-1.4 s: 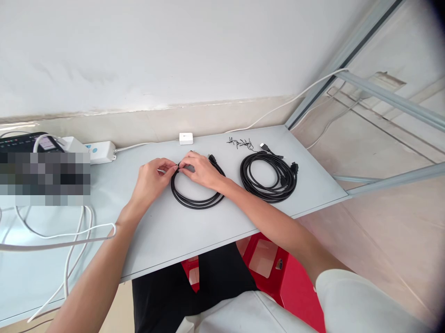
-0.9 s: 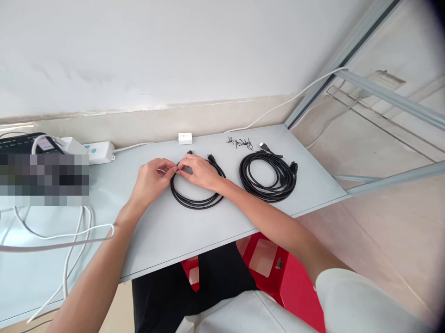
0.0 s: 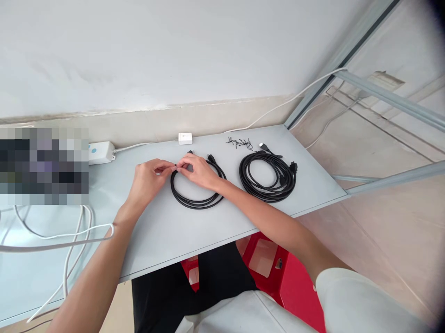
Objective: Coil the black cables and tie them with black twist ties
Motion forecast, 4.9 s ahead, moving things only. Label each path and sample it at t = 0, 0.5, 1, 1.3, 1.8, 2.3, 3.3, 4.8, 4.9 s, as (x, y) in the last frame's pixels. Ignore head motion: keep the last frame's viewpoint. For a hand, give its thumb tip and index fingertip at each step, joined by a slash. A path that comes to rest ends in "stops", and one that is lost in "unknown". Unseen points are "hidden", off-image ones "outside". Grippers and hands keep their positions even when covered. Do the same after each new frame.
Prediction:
left hand: (174, 168)/(176, 169) (175, 167)/(174, 168) (174, 167)/(172, 168) (173, 168)/(175, 166) (173, 173)/(172, 168) (171, 170)/(174, 166) (172, 170)/(169, 175) stops

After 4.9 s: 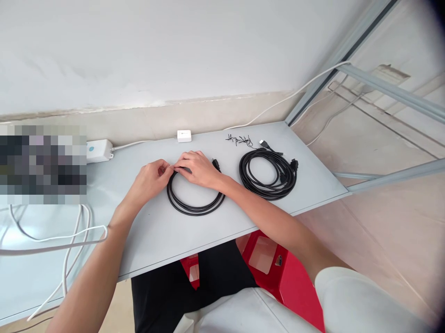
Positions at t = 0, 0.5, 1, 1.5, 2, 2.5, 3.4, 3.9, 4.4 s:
small black cable coil: (195, 189) (196, 188) (197, 189) (195, 188) (178, 182) (176, 183) (172, 180) stops
black twist tie: (172, 168) (171, 168) (172, 167) (174, 167) (149, 168) stops
black twist tie: hidden hidden hidden hidden hidden hidden (199, 132) (219, 128) (228, 132)
bent black twist ties: (230, 139) (230, 139) (230, 139) (230, 139) (230, 139) (222, 137) (198, 132) (215, 137) (226, 142)
left hand: (174, 167)/(170, 176) (168, 161)/(170, 173) (168, 171)/(173, 166) (175, 168)/(173, 166) (154, 174)/(153, 166) (147, 148)/(147, 148) (198, 193)/(190, 194) stops
right hand: (176, 169)/(174, 170) (177, 168)/(174, 170) (180, 170)/(174, 169) (179, 169)/(178, 167) (198, 143)/(195, 140) (232, 143)/(225, 140) (198, 130)/(202, 134) (221, 131)/(219, 130) (229, 138)/(225, 136)

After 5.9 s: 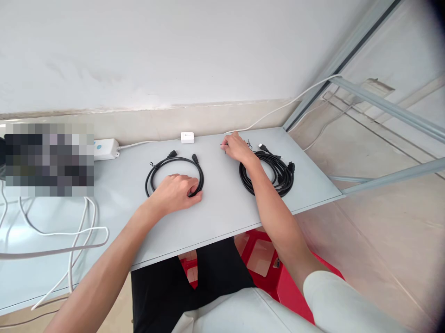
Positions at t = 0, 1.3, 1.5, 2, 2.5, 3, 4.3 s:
small black cable coil: (175, 179) (166, 169) (167, 169) (170, 167) (165, 171) (165, 177) (167, 175)
black twist tie: (152, 165) (141, 169) (140, 169) (144, 169) (139, 175) (133, 183) (136, 184)
black twist tie: (223, 145) (188, 158) (190, 155) (193, 153) (186, 153) (186, 157) (191, 161)
left hand: (197, 192)/(189, 195) (190, 160)/(184, 159) (181, 158)/(178, 156) (185, 160)/(181, 155) (182, 156)/(181, 156) (182, 160)/(181, 164) (188, 161)/(183, 168)
right hand: (224, 146)/(223, 147) (180, 159)/(184, 157) (180, 155)/(189, 154) (182, 148)/(192, 148) (180, 157)/(182, 154) (181, 163)/(183, 156) (185, 159)/(192, 156)

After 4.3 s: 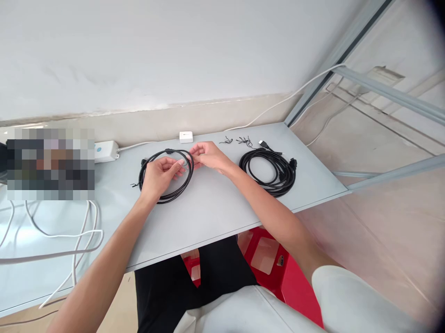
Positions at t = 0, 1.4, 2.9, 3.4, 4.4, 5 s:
small black cable coil: (166, 176) (168, 179) (165, 182) (163, 186) stops
left hand: (186, 161)/(182, 168) (183, 169)/(188, 167) (187, 163)/(189, 165) (187, 165)/(188, 166) (185, 168)/(190, 170) (187, 171)/(192, 171)
right hand: (184, 159)/(190, 156) (196, 157)/(189, 159) (190, 161)/(191, 160) (192, 168)/(192, 168) stops

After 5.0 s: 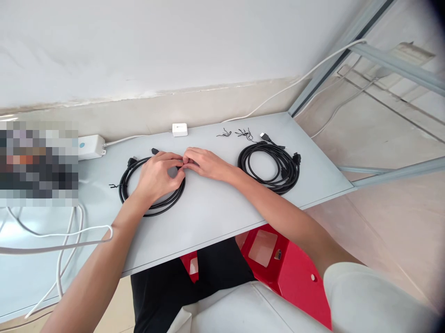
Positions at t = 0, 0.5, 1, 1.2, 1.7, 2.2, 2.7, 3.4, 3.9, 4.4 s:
left hand: (180, 169)/(186, 169) (176, 166)/(183, 165) (174, 169)/(176, 169) (178, 169)/(181, 162) (177, 173)/(184, 168) (178, 176)/(184, 170) (182, 174)/(183, 172) (183, 163)/(179, 165) stops

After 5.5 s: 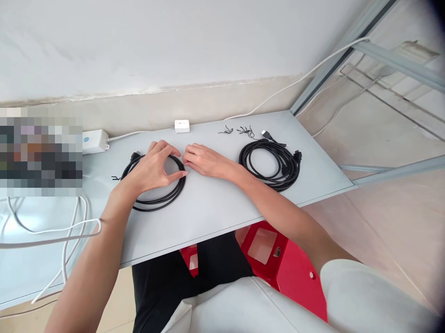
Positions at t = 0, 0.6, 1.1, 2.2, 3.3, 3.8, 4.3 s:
small black cable coil: (154, 181) (155, 188) (157, 186) (155, 182) (157, 183) (163, 185) (160, 187)
black twist tie: (116, 179) (113, 188) hidden hidden hidden hidden hidden
black twist tie: (184, 163) (183, 165) (180, 160) (176, 158) (176, 152) stops
left hand: (186, 174)/(181, 159) (191, 179)/(181, 167) (190, 176)/(180, 163) (185, 169)/(172, 154) (174, 154)/(173, 152) (177, 155)/(171, 148) (173, 150)/(169, 151)
right hand: (186, 162)/(187, 166) (184, 166)/(188, 168) (182, 162)/(181, 162) (177, 165)/(178, 162) (176, 157)/(179, 155) (180, 157)/(173, 151) (182, 153)/(176, 157)

